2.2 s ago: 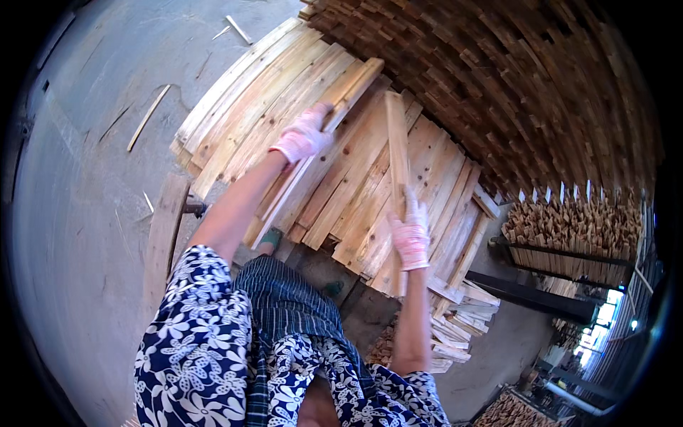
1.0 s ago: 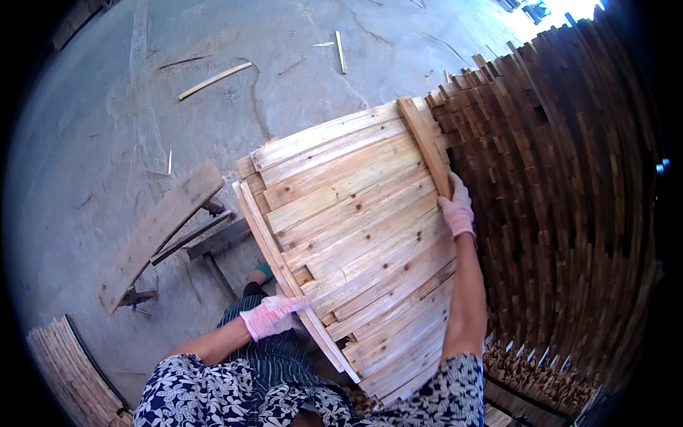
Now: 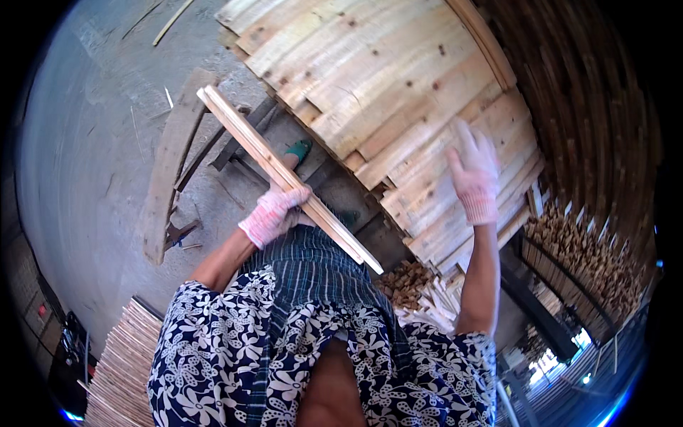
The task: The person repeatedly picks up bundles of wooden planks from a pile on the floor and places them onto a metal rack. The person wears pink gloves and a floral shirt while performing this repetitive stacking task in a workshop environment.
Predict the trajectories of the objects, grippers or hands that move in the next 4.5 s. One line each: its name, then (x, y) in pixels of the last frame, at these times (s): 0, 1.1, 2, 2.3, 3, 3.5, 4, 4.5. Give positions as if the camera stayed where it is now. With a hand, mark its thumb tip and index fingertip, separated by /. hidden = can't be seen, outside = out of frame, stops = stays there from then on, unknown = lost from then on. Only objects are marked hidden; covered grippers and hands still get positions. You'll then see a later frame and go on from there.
small bunch of pale slats: (286, 179) (299, 41) (293, 40) (322, 86) stops
bundle of wooden planks: hidden hidden hidden hidden (428, 275) (424, 295) (427, 294) (401, 290)
left hand: (308, 192)/(301, 173) (322, 102)/(314, 76) (290, 54)/(318, 40) (360, 234)/(399, 214) (424, 232)/(414, 220) (410, 279)/(406, 262) (423, 285)/(417, 264) (389, 287)/(388, 271)
right hand: (456, 152)/(465, 125) (378, 128)/(384, 88) (359, 128)/(368, 93) (410, 233)/(439, 230) (417, 285)/(412, 300) (414, 300)/(411, 312) (426, 294)/(416, 299) (386, 307)/(380, 289)

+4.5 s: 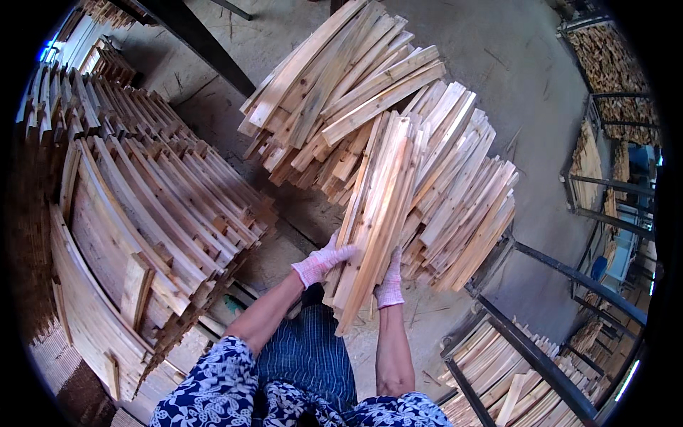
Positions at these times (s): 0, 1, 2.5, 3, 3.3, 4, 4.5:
bundle of wooden planks: (379, 213) (295, 259) (87, 318) stops
left hand: (350, 254)/(343, 234) (292, 353)/(266, 285) (111, 363)/(106, 349) (132, 296)/(123, 295) (138, 297)/(125, 290) (136, 299)/(117, 286) (123, 328)/(110, 319)
right hand: (401, 252)/(377, 245) (346, 308)/(355, 266) (179, 196)/(190, 171) (178, 255)/(153, 223) (173, 239)/(159, 196) (172, 220)/(157, 187) (152, 201)/(139, 175)

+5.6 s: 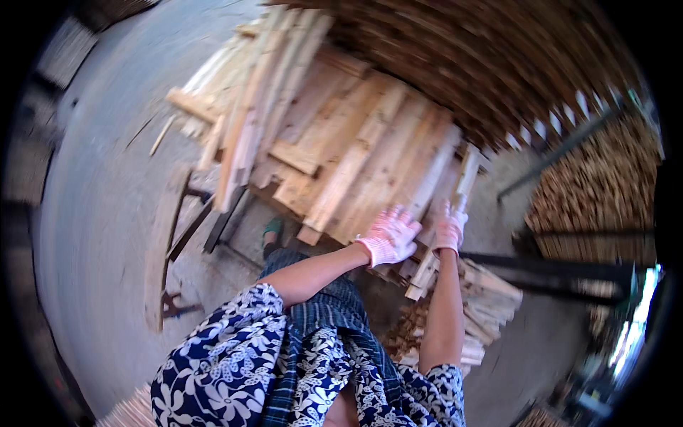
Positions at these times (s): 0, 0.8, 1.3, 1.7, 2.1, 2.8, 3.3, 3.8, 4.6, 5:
bundle of wooden planks: (267, 98) (272, 89) (261, 94) (249, 95) (271, 104) (416, 207) (412, 207) (431, 216) (415, 214) (415, 214)
single pale plank: hidden hidden hidden hidden hidden hidden hidden hidden (258, 85) (277, 97)
left hand: (408, 242)/(413, 224) (268, 126)/(256, 92) (255, 128)/(249, 96) (264, 85)/(250, 62) (279, 104)/(271, 77) (399, 196)/(403, 162) (392, 205)/(400, 175) (426, 248)/(434, 214) (224, 98)/(210, 94) (231, 92)/(229, 80)
right hand: (439, 200)/(459, 195) (369, 170)/(394, 148) (433, 202)/(449, 196) (352, 128)/(369, 116) (280, 92)/(300, 95) (446, 209)/(449, 210) (440, 204)/(446, 209) (469, 202)/(476, 198) (358, 138)/(367, 124) (254, 81)/(278, 81)

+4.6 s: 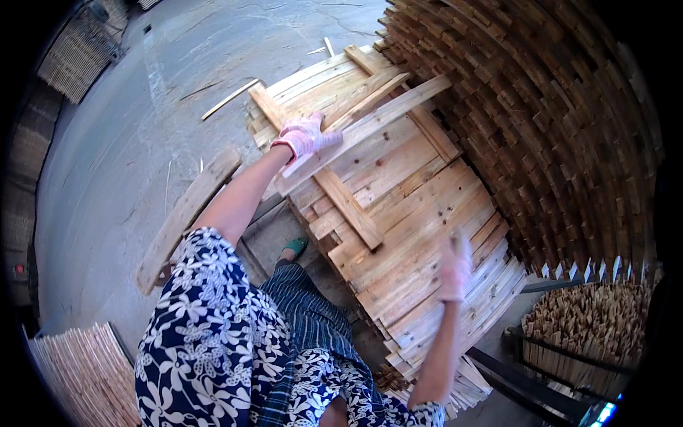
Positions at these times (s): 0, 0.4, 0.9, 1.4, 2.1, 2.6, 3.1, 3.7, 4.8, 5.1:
single pale plank: (368, 130) (380, 150) (449, 254) (467, 234) (480, 224) stops
pair of pale planks: (341, 123) (340, 130) (361, 129) (360, 150) (438, 208) (443, 193) (437, 223) (364, 143) (360, 324) (348, 331)
grey-brown plank: hidden hidden hidden hidden (474, 394) (454, 383) (432, 416) (480, 266) (478, 221) (491, 241)
left hand: (334, 134)/(317, 117) (342, 128)/(342, 110) (365, 135)/(376, 106) (355, 160)/(370, 134) (419, 228)/(439, 204) (417, 209)/(443, 190) (430, 236)/(449, 208) (361, 159)/(366, 132) (368, 324)/(373, 325) (356, 331)/(361, 332)
right hand: (446, 239)/(457, 226) (371, 131)/(391, 137) (440, 274)/(469, 252) (468, 250)/(477, 231) (470, 357)/(478, 356) (430, 369)/(431, 387) (382, 407)/(391, 419) (474, 336)/(499, 320) (504, 281)/(521, 266) (499, 300)/(520, 285)

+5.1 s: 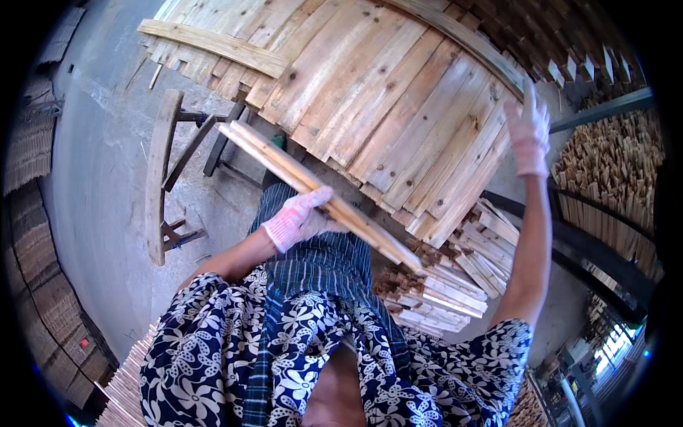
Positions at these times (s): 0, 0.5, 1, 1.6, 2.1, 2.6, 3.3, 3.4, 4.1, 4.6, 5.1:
pair of pale planks: (320, 196) (333, 187) (368, 154) (368, 160) (385, 155) (364, 143) stops
bundle of wooden planks: hidden hidden hidden hidden (452, 301) (452, 301) (450, 301) (450, 299) (430, 289) (397, 292) (466, 254)
left hand: (325, 192)/(338, 193) (350, 193)/(364, 191) (349, 182)/(365, 162) (301, 130)/(330, 104) (312, 133)/(354, 114) (405, 268)/(396, 263) (416, 260)/(410, 253) (409, 260)/(405, 250) (405, 271)/(396, 256) (371, 298)/(374, 265) (392, 285)/(421, 218)
right hand: (504, 108)/(523, 83) (435, 176)/(453, 145) (397, 189)/(394, 158) (365, 168)/(362, 145) (345, 148)/(346, 136) (418, 290)/(424, 293) (427, 279)/(430, 299) (421, 277)/(426, 295) (393, 277)/(390, 266) (388, 306)/(381, 288) (438, 294)/(450, 264)

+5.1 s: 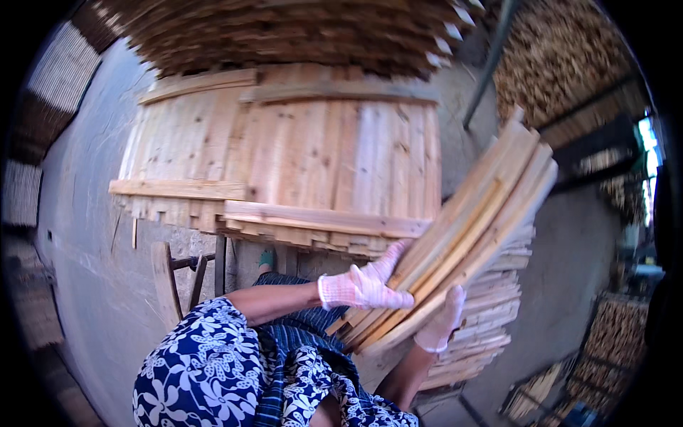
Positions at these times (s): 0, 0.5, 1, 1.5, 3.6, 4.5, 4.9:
bundle of wooden planks: (454, 240) (304, 154) (278, 149) (150, 151) (183, 149) (165, 160) (163, 155)
left hand: (410, 303)/(404, 241) (300, 175)/(277, 151) (237, 166)/(236, 149) (146, 178)/(134, 162) (176, 154)/(170, 132) (144, 147)/(144, 144) (140, 146)/(133, 140)
right hand: (456, 288)/(454, 261) (324, 161)/(356, 125) (354, 163)/(370, 145) (170, 147)/(193, 114) (217, 135)/(237, 117) (159, 153)/(177, 133) (291, 131)/(326, 111)

